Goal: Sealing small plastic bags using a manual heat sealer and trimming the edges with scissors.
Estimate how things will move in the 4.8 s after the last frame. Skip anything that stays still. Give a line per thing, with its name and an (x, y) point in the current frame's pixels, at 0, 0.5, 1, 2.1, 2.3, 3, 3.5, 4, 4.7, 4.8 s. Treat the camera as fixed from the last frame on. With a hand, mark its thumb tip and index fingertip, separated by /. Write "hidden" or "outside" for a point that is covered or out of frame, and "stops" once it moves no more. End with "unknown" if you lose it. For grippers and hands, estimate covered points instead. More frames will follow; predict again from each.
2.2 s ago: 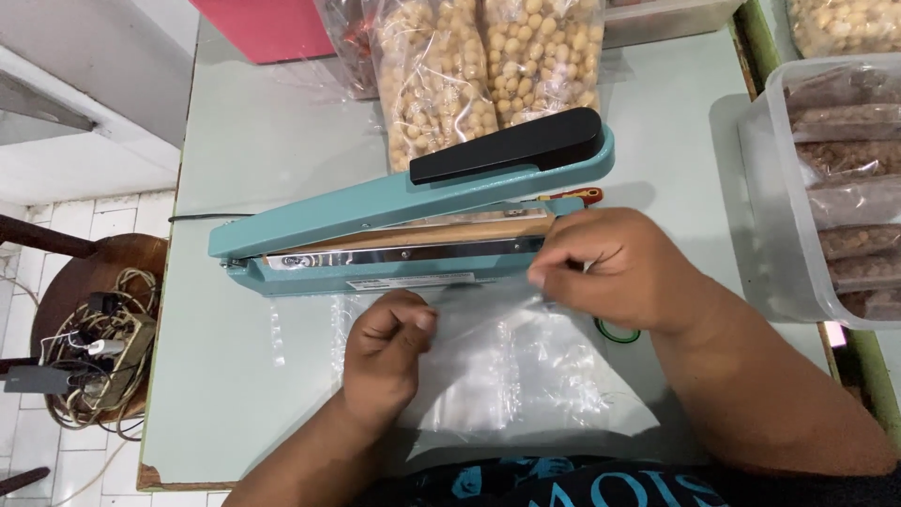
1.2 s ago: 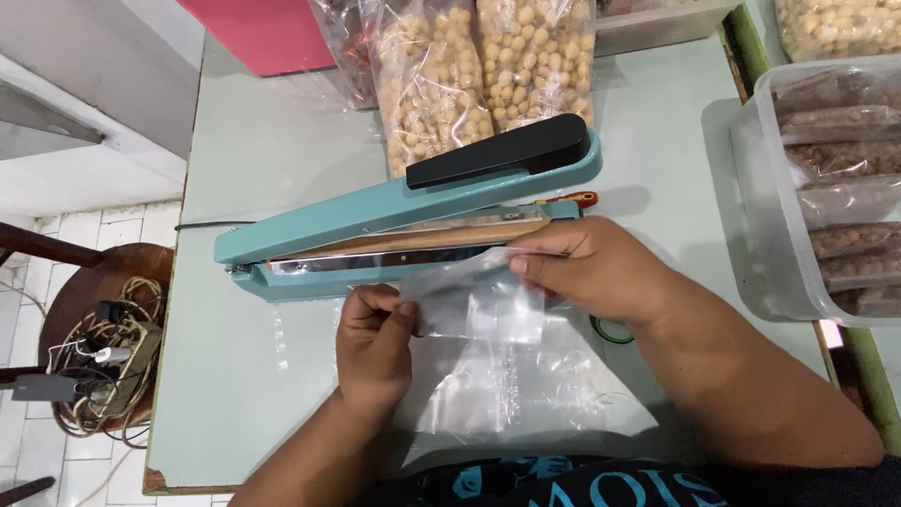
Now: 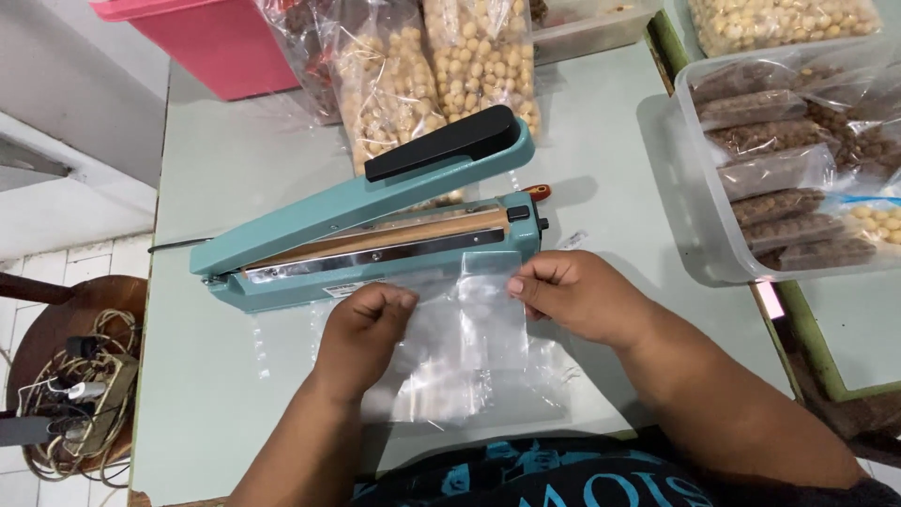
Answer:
small clear plastic bag: (470, 321) (447, 339) hidden hidden hidden hidden hidden hidden hidden hidden
small clear plastic bag: hidden hidden hidden hidden hidden (743, 96) (598, 183) (462, 302) (468, 298) (470, 300)
left hand: (404, 295)/(415, 308) (406, 315)/(386, 282) (474, 402)/(479, 351) (471, 380)/(477, 345) (472, 379)/(478, 345) (475, 377)/(478, 348) (465, 360)/(465, 329) (453, 326)/(443, 298) (415, 298)/(414, 312) (415, 299)/(417, 314)
right hand: (512, 280)/(509, 298) (569, 257)/(557, 246) (722, 158)/(702, 152) (723, 149)/(728, 147) (731, 146)/(715, 153) (745, 92)/(753, 106) (661, 190)/(658, 181) (487, 287)/(484, 301) (516, 252)/(508, 261) (526, 245)/(518, 255)

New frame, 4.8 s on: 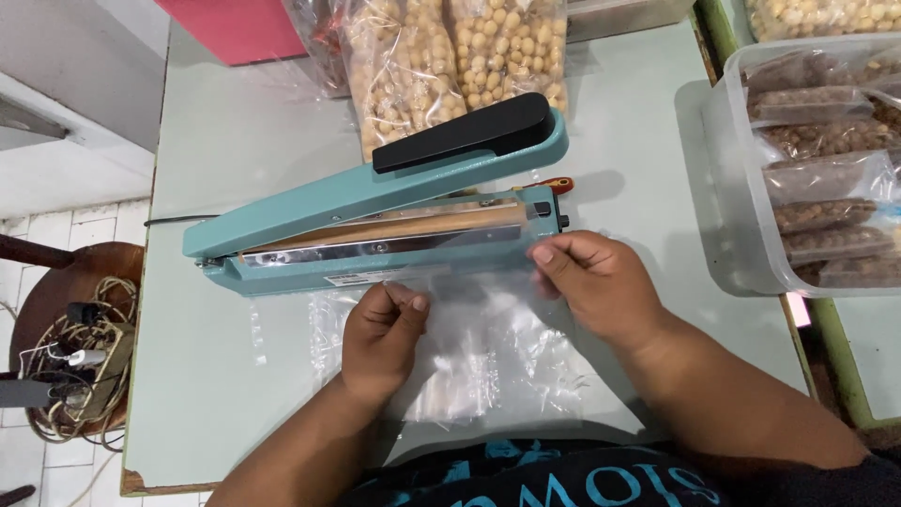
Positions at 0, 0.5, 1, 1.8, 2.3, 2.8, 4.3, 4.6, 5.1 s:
small clear plastic bag: (479, 301) (484, 302) (488, 312) (469, 282) (466, 281) (468, 279) (447, 255) (475, 284) (469, 276)
left hand: (420, 297)/(421, 312) (395, 312)/(422, 296) (455, 312)/(476, 320) (424, 282)/(449, 291) (416, 280)/(440, 270) (419, 274)/(444, 264) (409, 282)/(431, 269) (445, 314)/(424, 255) (449, 348)/(467, 302)
right hand: (543, 247)/(533, 257) (561, 261)/(542, 254) (513, 304)/(511, 244) (507, 278)/(503, 267) (507, 278)/(496, 264) (512, 269)/(497, 251) (530, 283)/(502, 266) (536, 280)/(528, 272) (513, 254)/(510, 242)

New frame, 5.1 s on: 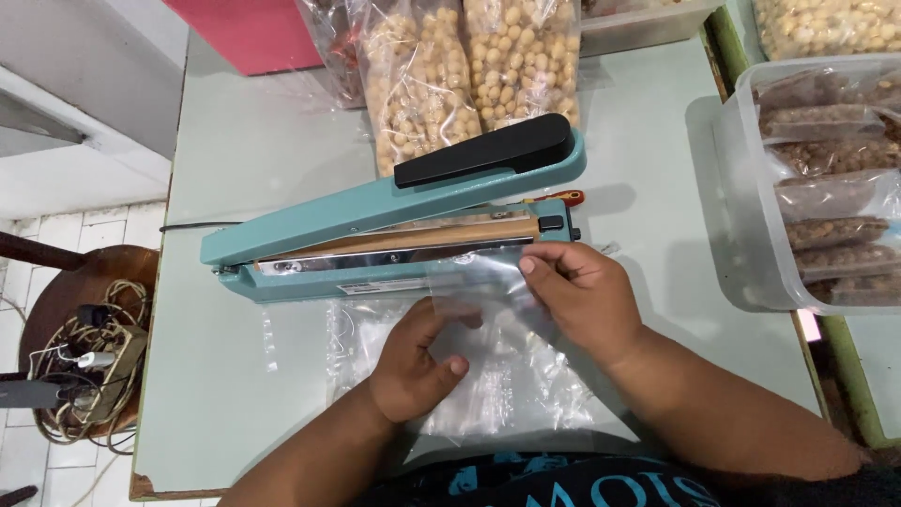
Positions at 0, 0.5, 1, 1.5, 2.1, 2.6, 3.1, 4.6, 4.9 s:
small clear plastic bag: (481, 286) (470, 268) (469, 262) (466, 263) (460, 272) (460, 273) (460, 271) (461, 276) (463, 277)
teal heat sealer: (398, 224) (398, 224) (398, 224) (398, 224) (395, 245) stops
left hand: (463, 358)/(480, 312) (431, 278)/(456, 292) (429, 281)/(439, 309) (426, 280)/(440, 305) (426, 280)/(444, 300) (427, 281)/(442, 300) (426, 281)/(434, 301) (434, 281)/(448, 297) (437, 285)/(446, 301)
right hand: (526, 264)/(522, 252) (521, 260)/(509, 247) (528, 258)/(518, 237) (513, 232)/(525, 142) (481, 234)/(499, 196) (480, 238)/(514, 210) stops

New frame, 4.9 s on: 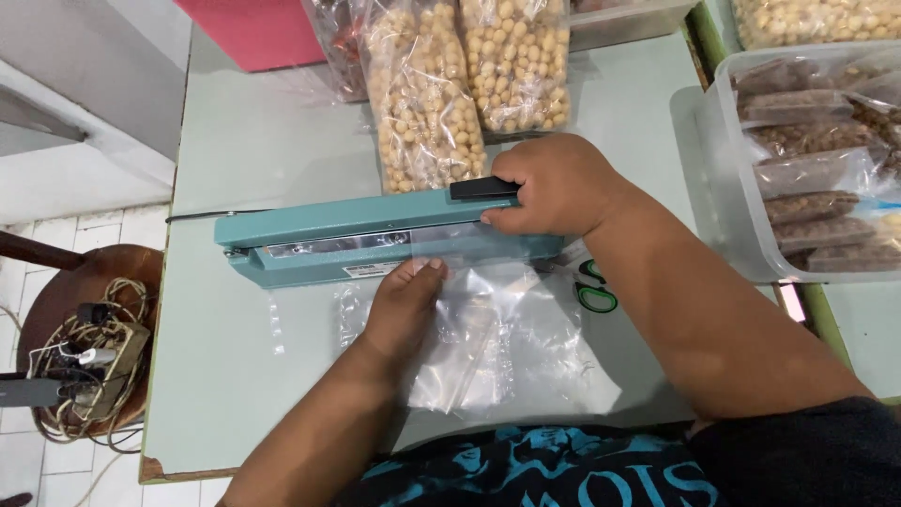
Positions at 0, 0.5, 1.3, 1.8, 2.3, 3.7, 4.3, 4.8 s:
small clear plastic bag: (467, 255) (468, 252) (461, 239) (463, 243) (461, 253) (458, 266) (446, 271) (446, 277)
teal heat sealer: (401, 232) (400, 236) (402, 208) stops
left hand: (443, 262)/(452, 277) (440, 263)/(447, 276) (438, 264)/(448, 276) (441, 262)/(455, 273) (437, 264)/(450, 277) (443, 397)/(470, 266) (383, 385)/(432, 247) (457, 305)/(465, 266)
right hand: (484, 213)/(513, 198) (482, 198)/(499, 187) (602, 163)/(599, 147) (509, 236)/(506, 260) (501, 237)/(502, 271) (518, 239)/(516, 245) (497, 276)/(504, 273) (508, 278)/(507, 236)

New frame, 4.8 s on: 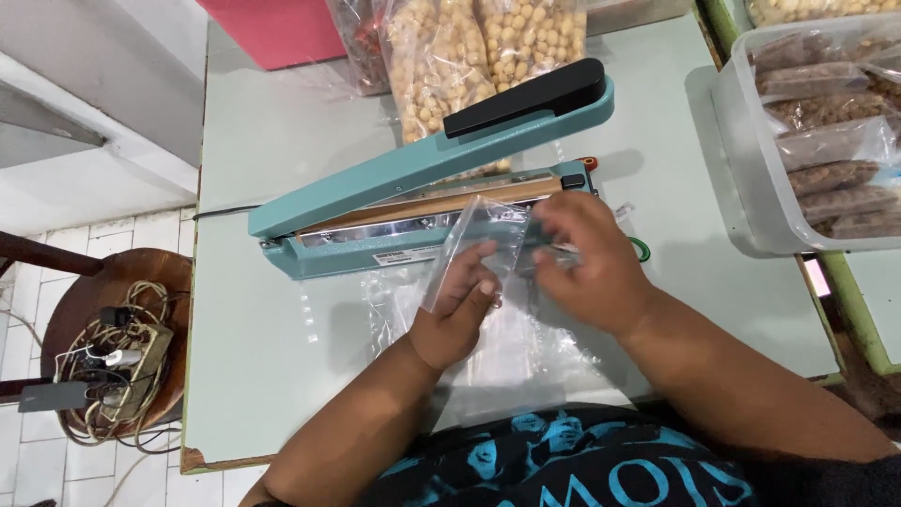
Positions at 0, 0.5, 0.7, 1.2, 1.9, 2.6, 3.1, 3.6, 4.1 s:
small clear plastic bag: (476, 256) (482, 275) (486, 244) (440, 235) (412, 253) (390, 228) (433, 171) (453, 201) (472, 179)
green and black scissors: (636, 251) (636, 251) (636, 251) (602, 255) (615, 260) (663, 258) (606, 269) (608, 251) (609, 240)
left hand: (487, 284)/(492, 247) (513, 313)/(501, 216) (490, 279)/(505, 268) (476, 269)/(492, 269) (465, 271)/(458, 251) (447, 265)/(449, 268) (481, 199)/(496, 175) (545, 214)/(538, 187) (554, 214)/(555, 183)
right hand: (539, 254)/(537, 212) (536, 249)/(523, 255) (521, 249)/(521, 264) (627, 280)/(603, 262) (646, 282)/(619, 238) (696, 309)/(707, 255) (619, 357)/(555, 280) (616, 323)/(569, 271) (620, 313)/(571, 270)

